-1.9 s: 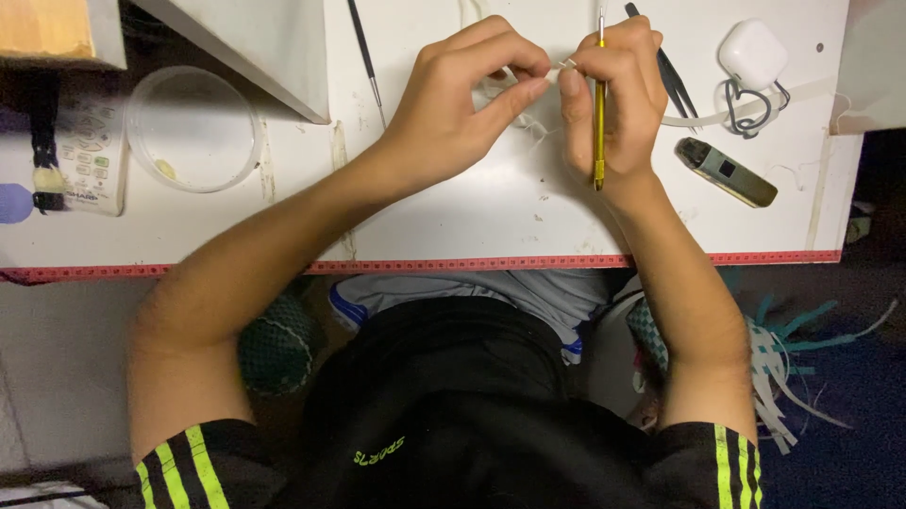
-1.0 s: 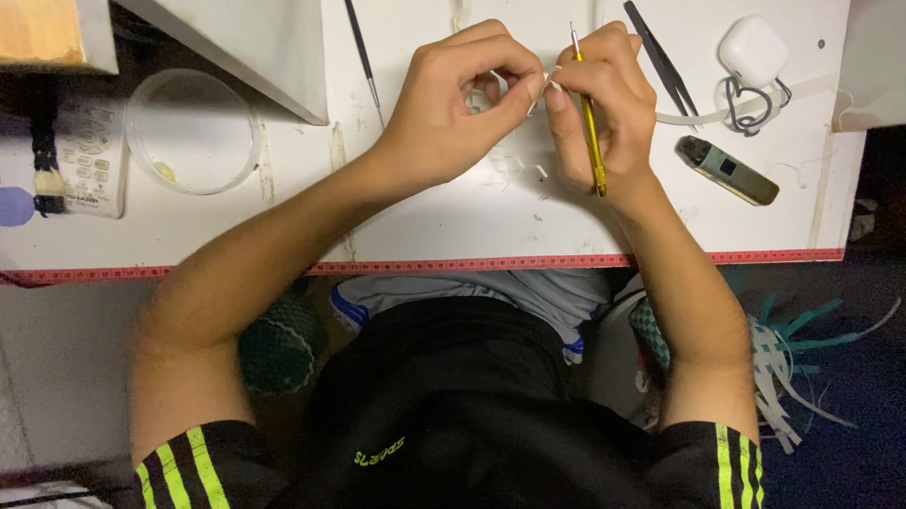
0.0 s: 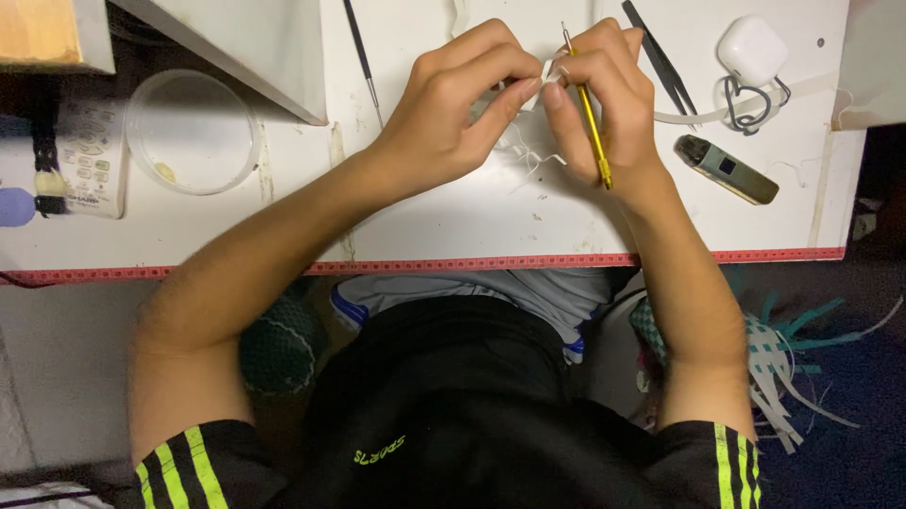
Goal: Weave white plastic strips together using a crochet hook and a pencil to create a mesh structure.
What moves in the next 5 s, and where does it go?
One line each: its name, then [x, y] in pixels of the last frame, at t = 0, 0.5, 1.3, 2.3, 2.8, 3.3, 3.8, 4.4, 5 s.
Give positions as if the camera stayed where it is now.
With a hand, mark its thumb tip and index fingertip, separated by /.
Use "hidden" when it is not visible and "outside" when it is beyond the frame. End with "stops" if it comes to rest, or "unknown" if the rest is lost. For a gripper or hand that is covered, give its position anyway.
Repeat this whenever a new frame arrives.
yellow metal-tipped craft tool: [587, 109] [587, 120] [588, 114] [586, 116] [583, 122] [586, 129] [593, 119] [584, 122] [583, 127]
left hand: [532, 79]/[533, 87] [538, 85]/[538, 98] [531, 88]/[522, 106] [534, 80]/[532, 105] [532, 93]/[524, 113] [542, 91]/[544, 110] [542, 87]/[540, 101] stops
right hand: [550, 84]/[553, 85] [555, 92]/[552, 92] [551, 93]/[559, 94] [548, 98]/[554, 93] [548, 97]/[550, 101] [558, 100]/[559, 100] [562, 91]/[567, 93] [554, 93]/[555, 95] [554, 96]/[557, 104]

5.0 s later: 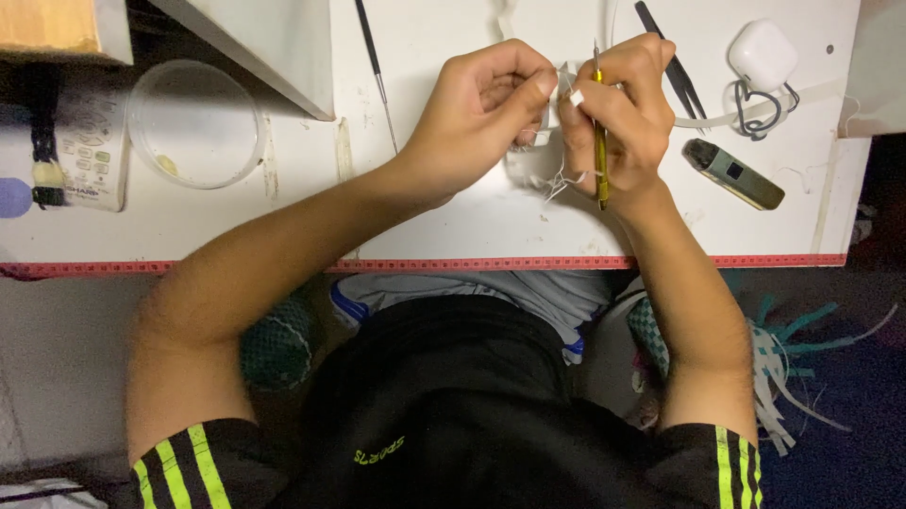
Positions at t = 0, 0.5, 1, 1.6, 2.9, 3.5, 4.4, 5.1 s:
left hand: [556, 82]/[556, 98] [554, 97]/[544, 118] [556, 102]/[538, 123] [558, 103]/[548, 116] [560, 84]/[556, 106] [547, 100]/[547, 111] [558, 94]/[552, 119] [553, 104]/[542, 125]
right hand: [571, 95]/[572, 103] [577, 94]/[580, 98] [571, 108]/[570, 109] [581, 96]/[582, 97] [582, 94]/[586, 89] [571, 96]/[575, 105] [580, 104]/[578, 106] [570, 103]/[563, 107]

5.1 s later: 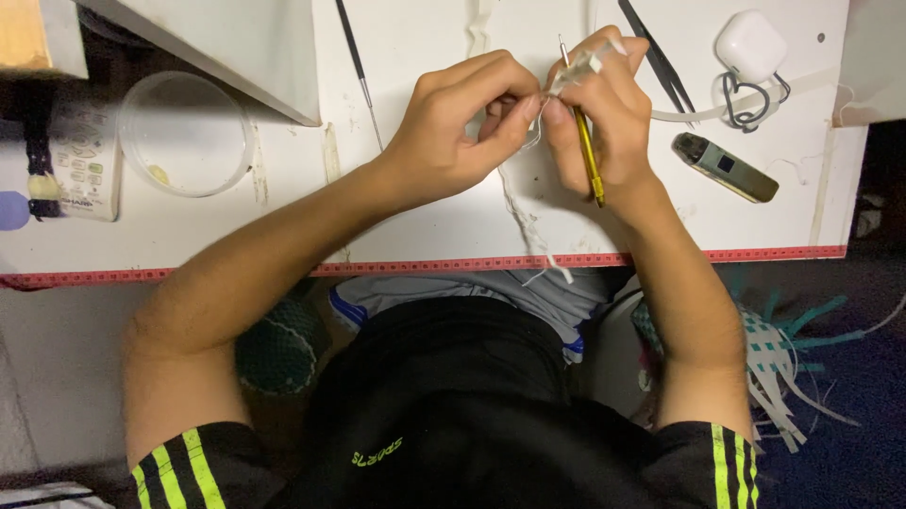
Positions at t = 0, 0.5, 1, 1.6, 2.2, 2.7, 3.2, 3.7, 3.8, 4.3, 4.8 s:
left hand: [532, 100]/[523, 121] [532, 97]/[527, 115] [536, 89]/[525, 102] [529, 93]/[527, 116] [533, 117]/[517, 123] [540, 87]/[544, 106] [530, 100]/[526, 119] [534, 88]/[536, 114] stops
right hand: [551, 99]/[546, 103] [549, 103]/[549, 101] [559, 85]/[559, 88] [542, 98]/[555, 105] [540, 115]/[537, 111] [558, 90]/[569, 90] [543, 107]/[554, 117] [546, 105]/[557, 112] [556, 96]/[559, 100] [567, 99]/[565, 94] [555, 93]/[562, 113]

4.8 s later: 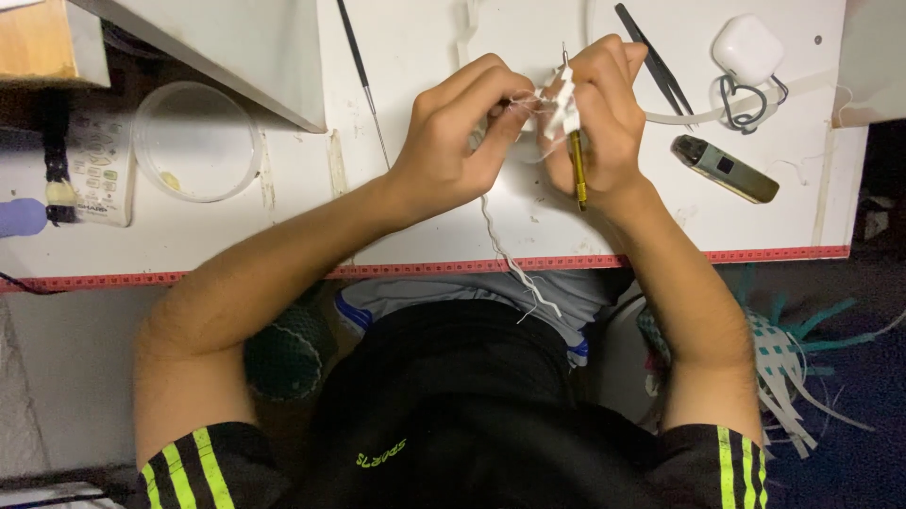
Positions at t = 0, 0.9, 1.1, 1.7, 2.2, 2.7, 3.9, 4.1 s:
left hand: [526, 101]/[529, 112] [527, 100]/[521, 120] [527, 102]/[522, 121] [533, 98]/[535, 114] [533, 99]/[528, 115] [528, 116]/[514, 129] [528, 118]/[522, 134] [531, 117]/[521, 134]
right hand: [549, 97]/[557, 116] [548, 101]/[556, 103] [544, 105]/[555, 108] [550, 93]/[554, 94] [551, 99]/[561, 107] [544, 110]/[553, 108] [548, 118]/[568, 130] [546, 117]/[554, 121]

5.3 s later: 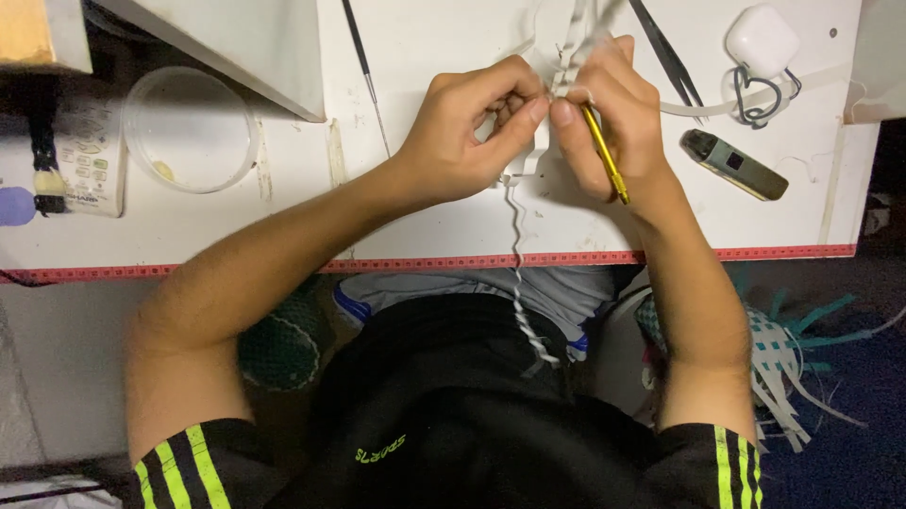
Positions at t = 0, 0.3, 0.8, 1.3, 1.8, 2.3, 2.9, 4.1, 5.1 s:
left hand: [540, 103]/[530, 120] [539, 98]/[535, 115] [549, 106]/[538, 119] [534, 114]/[530, 132] [539, 100]/[531, 121] [542, 113]/[526, 129] [541, 99]/[536, 117] [538, 106]/[544, 99] [536, 86]/[534, 104]
right hand: [559, 103]/[568, 118] [557, 102]/[567, 113] [573, 86]/[575, 91] [550, 119]/[566, 132] [550, 110]/[547, 109] [565, 96]/[567, 104] [552, 104]/[557, 109] [554, 91]/[554, 97] [553, 91]/[560, 96]

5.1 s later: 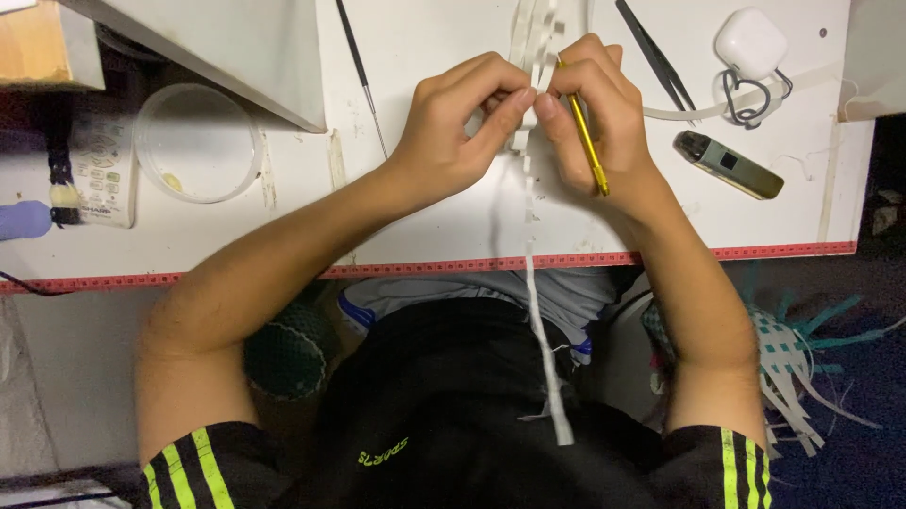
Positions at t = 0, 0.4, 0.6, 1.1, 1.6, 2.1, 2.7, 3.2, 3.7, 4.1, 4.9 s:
yellow metal-tipped craft tool: [582, 126] [585, 129] [584, 136] [589, 124] [585, 132] [589, 134] [581, 145] [581, 133] [590, 132] stops
left hand: [526, 94]/[525, 111] [532, 107]/[526, 127] [532, 108]/[538, 116] [534, 99]/[533, 122] [531, 93]/[530, 103] [532, 96]/[525, 113] [530, 105]/[527, 128] [528, 90]/[530, 106] [532, 122]/[532, 94] [532, 121]/[540, 117] [535, 105]/[533, 111]
right hand: [543, 98]/[551, 103] [545, 112]/[553, 120] [541, 114]/[546, 120] [550, 98]/[554, 105] [541, 105]/[544, 105] [547, 102]/[552, 104] [541, 110]/[554, 116] [535, 109]/[551, 112] [545, 108]/[543, 111] [544, 114]/[543, 112] [547, 109]/[559, 115]

